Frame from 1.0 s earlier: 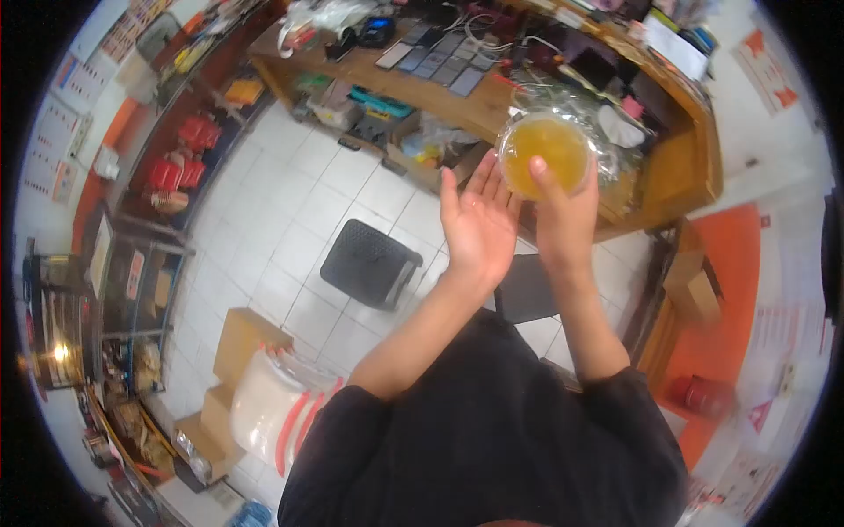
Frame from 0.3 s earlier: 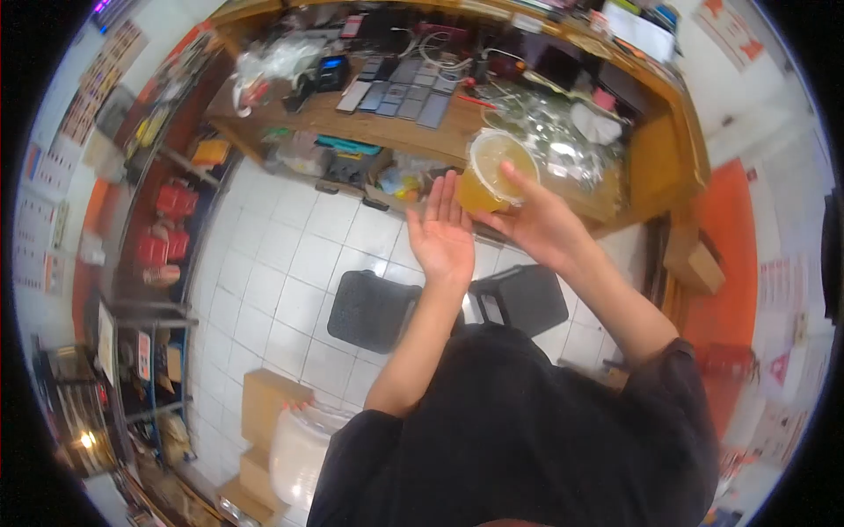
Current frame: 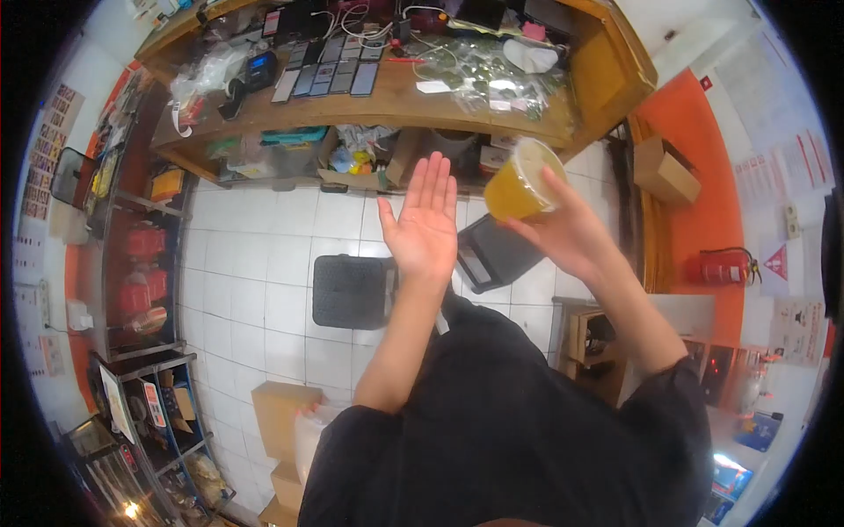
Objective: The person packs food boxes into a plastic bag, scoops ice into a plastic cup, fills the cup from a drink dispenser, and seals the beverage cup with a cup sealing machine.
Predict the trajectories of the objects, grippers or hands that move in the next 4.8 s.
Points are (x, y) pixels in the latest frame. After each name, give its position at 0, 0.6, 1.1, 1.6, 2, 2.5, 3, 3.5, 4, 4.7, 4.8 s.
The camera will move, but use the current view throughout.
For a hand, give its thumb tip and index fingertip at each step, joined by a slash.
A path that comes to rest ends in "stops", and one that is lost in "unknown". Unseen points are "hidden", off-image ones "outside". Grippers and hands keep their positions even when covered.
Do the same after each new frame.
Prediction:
sealed plastic cup of yellow drink: (524, 182) (577, 259) (551, 209) (454, 139) (326, 92) (220, 101) (149, 118) (144, 113) (122, 91) (113, 91) (112, 92)
left hand: (379, 193)/(425, 160) (538, 418)/(744, 271) (509, 330)/(705, 160) (329, 263)/(322, 260) (290, 245)/(312, 239) (218, 199)/(229, 206) (163, 189)/(169, 198) (129, 148)/(129, 144) (121, 96)/(122, 91) (113, 95)/(113, 88) (113, 95)/(112, 88)
right hand: (549, 171)/(520, 170) (592, 248)/(576, 251) (562, 199)/(549, 204) (458, 130)/(452, 139) (321, 89)/(327, 95) (215, 99)/(223, 105) (146, 115)/(150, 120) (140, 111)/(149, 113) (118, 88)/(125, 92) (109, 92)/(116, 91) (108, 94)/(115, 92)

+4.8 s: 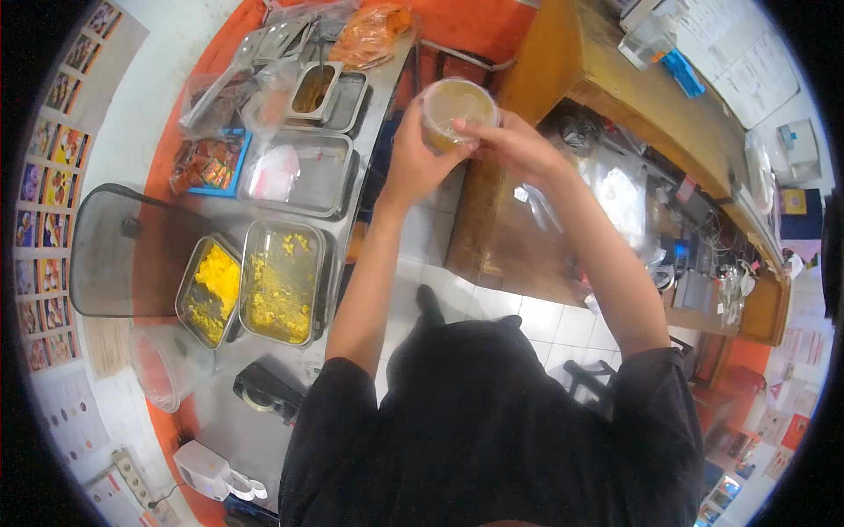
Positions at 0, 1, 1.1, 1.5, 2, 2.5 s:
sealed plastic cup of yellow drink: (458, 116) (448, 134) (456, 142) (500, 187) (521, 221) (517, 224)
left hand: (473, 142)/(448, 94) (466, 162)/(431, 105) (471, 168)/(428, 107) (509, 211)/(478, 150) (525, 242)/(511, 193) (515, 244)/(512, 194)
right hand: (458, 122)/(450, 113) (536, 204)/(526, 198) (560, 212)/(538, 208) (524, 297)/(533, 277) (537, 343)/(542, 327) (533, 335)/(538, 319)

